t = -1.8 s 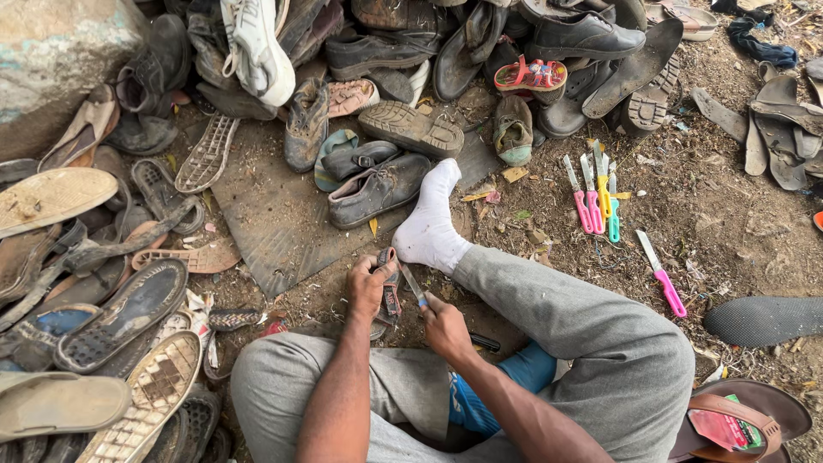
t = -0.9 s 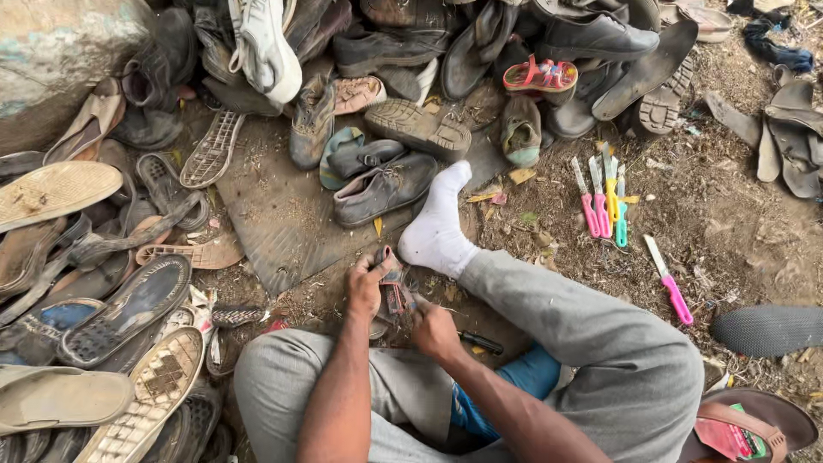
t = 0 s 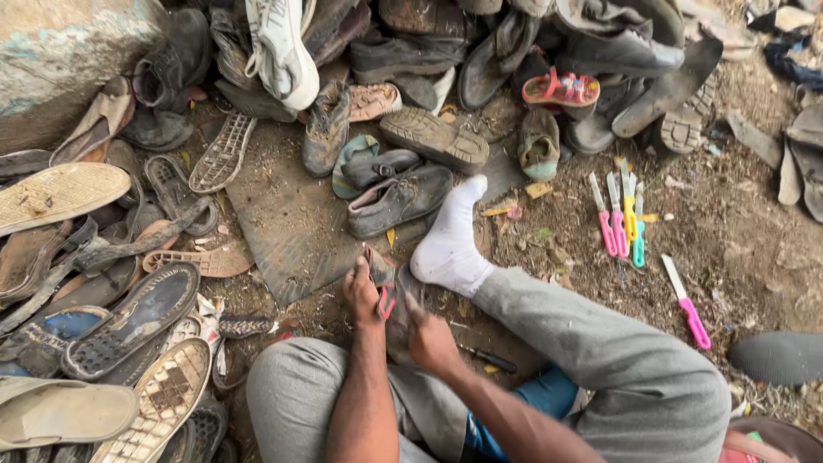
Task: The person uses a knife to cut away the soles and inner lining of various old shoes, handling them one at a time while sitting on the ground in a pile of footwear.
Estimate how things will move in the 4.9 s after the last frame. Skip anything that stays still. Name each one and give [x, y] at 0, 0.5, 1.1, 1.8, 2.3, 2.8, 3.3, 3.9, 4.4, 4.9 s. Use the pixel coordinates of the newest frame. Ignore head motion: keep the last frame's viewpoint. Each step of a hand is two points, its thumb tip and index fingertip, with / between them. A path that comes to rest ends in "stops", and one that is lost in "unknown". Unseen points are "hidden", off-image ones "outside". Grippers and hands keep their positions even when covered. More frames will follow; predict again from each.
blue-handled knife: [413, 305] [406, 317] [400, 321] [482, 285] [468, 289] [445, 296] [415, 280] [428, 321] [423, 293] [384, 269]
small grey and red shoe upper: [382, 283] [373, 284] [292, 258] hidden hidden hidden hidden hidden hidden hidden
small grey shoe sole: [403, 302] [403, 302] [403, 302] [417, 302] [393, 262] [402, 264] stops
left hand: [357, 256]/[374, 257] [339, 263]/[356, 261] [277, 272]/[291, 268] [453, 351]/[418, 304] [417, 301]/[410, 288] [408, 284]/[398, 288] [407, 288]/[400, 288] [406, 288]/[402, 289] [376, 278]/[367, 268] [353, 270]/[352, 273]
right hand: [415, 318]/[409, 287] [410, 339]/[406, 300] [412, 345]/[407, 331] [487, 309]/[489, 282] [471, 314]/[473, 284] [465, 322]/[455, 296] [432, 300]/[425, 289] [441, 339]/[430, 315] [436, 322]/[432, 316] [403, 299]/[395, 271]

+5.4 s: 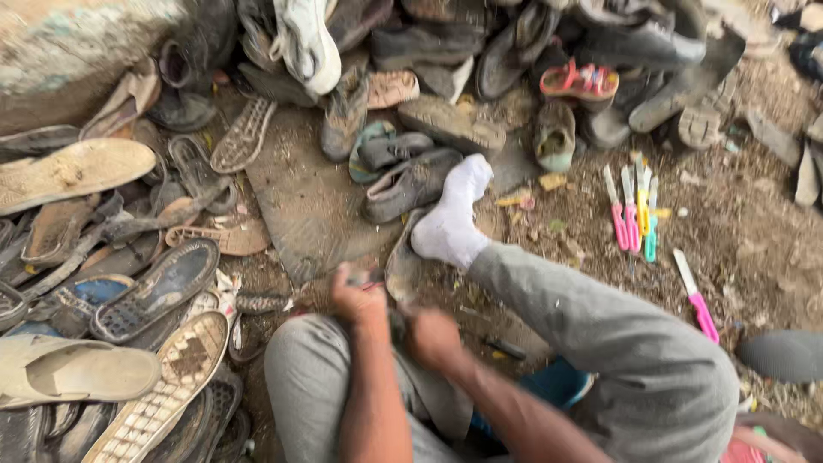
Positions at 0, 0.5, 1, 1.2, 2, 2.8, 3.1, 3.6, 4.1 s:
blue-handled knife: [416, 275] [441, 291] [468, 308] [465, 302] [467, 306] [441, 278] [425, 263] [436, 282] [455, 289]
small grey shoe sole: [404, 264] [404, 264] [374, 262] hidden hidden hidden hidden hidden hidden
dark grey lace-up shoe: [409, 188] [409, 188] [409, 188] [409, 188] [421, 218] [436, 260] [432, 252] [447, 259] [450, 255]
small black strap shoe: [395, 149] [395, 149] [395, 149] [395, 149] [395, 149] [404, 250] [459, 243] stops
left hand: [342, 266]/[340, 263] [498, 272]/[487, 231] [342, 258]/[343, 259] [266, 238]/[243, 229] [392, 261]/[387, 241] [411, 274]/[413, 271] [411, 271]/[414, 276] [430, 279]/[426, 281] [437, 281]/[434, 279]
right hand: [413, 330]/[398, 294] [449, 357]/[443, 337] [481, 329]/[477, 305] [478, 327]/[474, 304] [480, 327]/[474, 302] [458, 300]/[450, 276] [433, 260]/[441, 288] [451, 317]/[442, 286] [474, 303]/[464, 297]

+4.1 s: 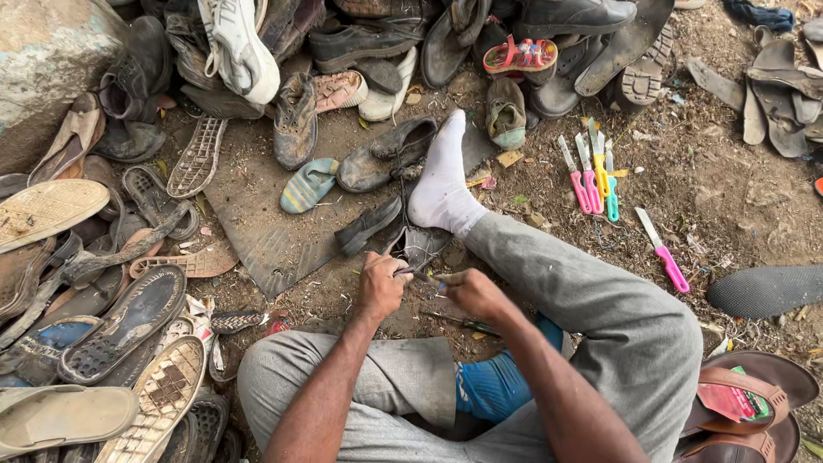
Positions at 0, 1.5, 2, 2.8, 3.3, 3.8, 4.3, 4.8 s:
blue-handled knife: [430, 279] [425, 302] [435, 319] [458, 287] [451, 287] [441, 294] [423, 311] [438, 294]
dark grey lace-up shoe: [419, 247] [437, 252] [438, 247] [396, 234] [396, 241] [400, 240] [398, 247] [398, 252]
left hand: [411, 274]/[407, 272] [427, 268]/[428, 264] [399, 289]/[423, 271] [450, 274]/[439, 270] [449, 273]/[440, 271] [446, 268]/[439, 264] [440, 245]/[436, 251] [432, 282]/[423, 275]
right hand: [449, 291]/[440, 286] [416, 318]/[421, 308] [436, 335]/[440, 311] [465, 305]/[466, 284] [461, 307]/[455, 278] [439, 298]/[443, 288] [420, 322]/[428, 300] [440, 305]/[442, 287]

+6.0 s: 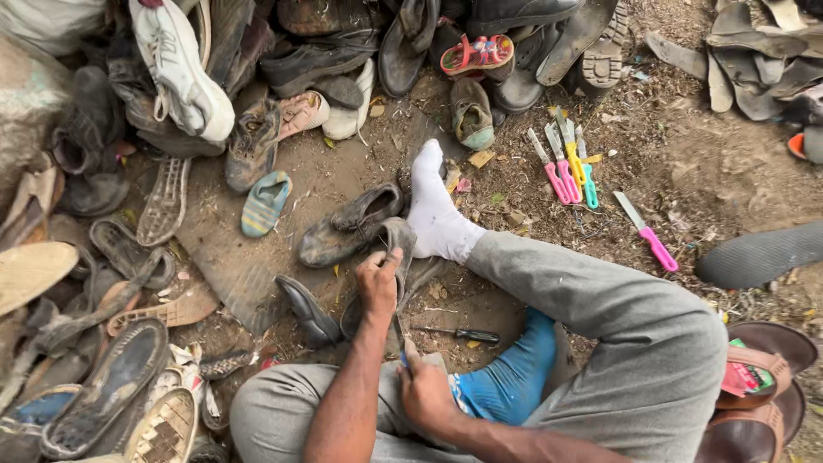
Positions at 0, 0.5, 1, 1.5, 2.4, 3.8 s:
blue-handled knife: [401, 347] [411, 342] [419, 322] [428, 339] [418, 349] [410, 265]
dark grey lace-up shoe: [390, 270] [387, 263] [392, 251] [391, 246] [384, 266] [371, 253]
left hand: [400, 251]/[393, 269] [422, 311]/[393, 293] [414, 276]/[401, 291] [413, 264]/[402, 285] [380, 265]/[393, 267] [380, 262]/[361, 276]
right hand: [407, 367]/[411, 337] [410, 351]/[410, 334] [417, 326]/[419, 307] [428, 349]/[427, 332] [413, 370]/[416, 357] [422, 286]/[415, 266]

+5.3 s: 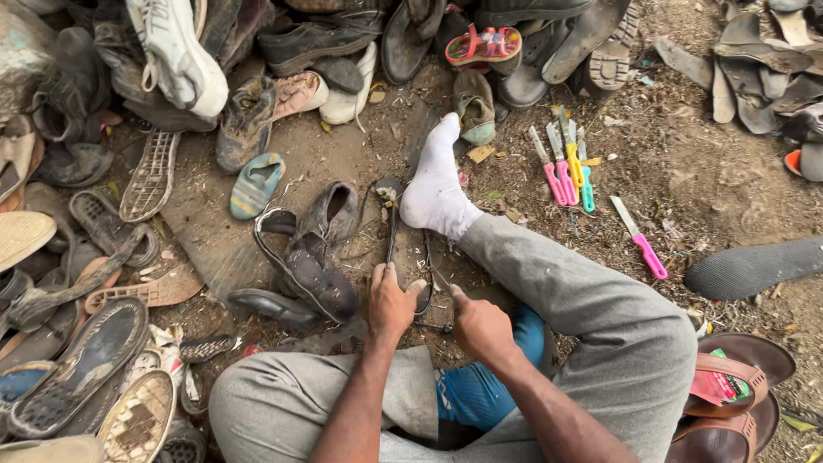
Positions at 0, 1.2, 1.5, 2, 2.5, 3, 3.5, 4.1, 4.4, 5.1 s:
blue-handled knife: [445, 283] [446, 305] [447, 299] [449, 271] [663, 189] [539, 209] [488, 218] [488, 214] [483, 222] [467, 237]
dark grey lace-up shoe: [309, 270] [309, 270] [309, 270] [309, 270] [309, 270] [309, 270] [296, 260] [283, 162] [349, 173] [349, 173]
dark shoe sole: [409, 257] [412, 259] [409, 256] [402, 261] [402, 261] [310, 291] hidden hidden hidden hidden
brown insole: [410, 264] [414, 276] [409, 273] [391, 263] [631, 185] hidden hidden hidden hidden hidden
dusty dark shoe with brown treaded sole: [329, 221] [329, 221] [329, 221] [329, 221] [329, 221] [329, 221] [329, 221] [329, 221] [374, 218] [345, 231]
left hand: [423, 281]/[389, 262] [431, 307]/[396, 267] [429, 303]/[407, 274] [394, 289]/[386, 291] [386, 282]/[364, 285] [274, 321]/[280, 310] [311, 262]/[269, 272] [306, 186]/[276, 194] [337, 245]/[345, 199] [345, 267]/[335, 267]
right hand: [460, 308]/[455, 286] [458, 316]/[453, 301] [463, 310]/[452, 298] [447, 290]/[448, 272] [593, 215]/[582, 210] [535, 222]/[537, 202] [485, 242]/[493, 218] [484, 237]/[490, 213] [480, 243]/[487, 219] [466, 256]/[472, 233]

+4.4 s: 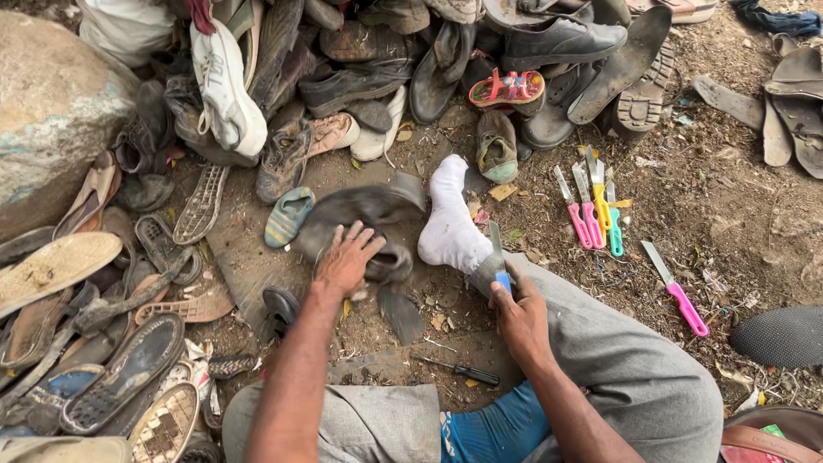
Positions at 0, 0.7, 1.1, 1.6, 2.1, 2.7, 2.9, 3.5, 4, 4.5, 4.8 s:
blue-handled knife: [499, 261] [484, 275] [461, 309] [406, 316] [405, 316] [409, 320] [401, 313] [401, 354] [395, 349] [423, 358] [448, 354]
dusty dark shoe with brown treaded sole: [379, 261] [358, 260] [388, 300] [389, 304] [393, 301] [396, 295] [395, 291] [397, 298] [404, 296] [409, 303] [438, 296]
left hand: [363, 276]/[372, 233] [369, 298]/[360, 298] [361, 334]/[363, 338] [389, 310]/[385, 309] [389, 305]/[391, 308] [393, 313]/[390, 310] [391, 311]/[388, 307] [394, 310]/[393, 306] [393, 307]/[395, 302] [392, 324]/[398, 310] [443, 329]/[437, 319]
right hand: [495, 283]/[504, 259] [482, 294]/[491, 271] [461, 344]/[467, 308] [424, 344]/[421, 322] [432, 352]/[422, 327] [429, 358]/[419, 321] [416, 349]/[409, 316] [402, 366]/[406, 352] [389, 360]/[394, 346] [415, 373]/[424, 349] [439, 364]/[446, 340]

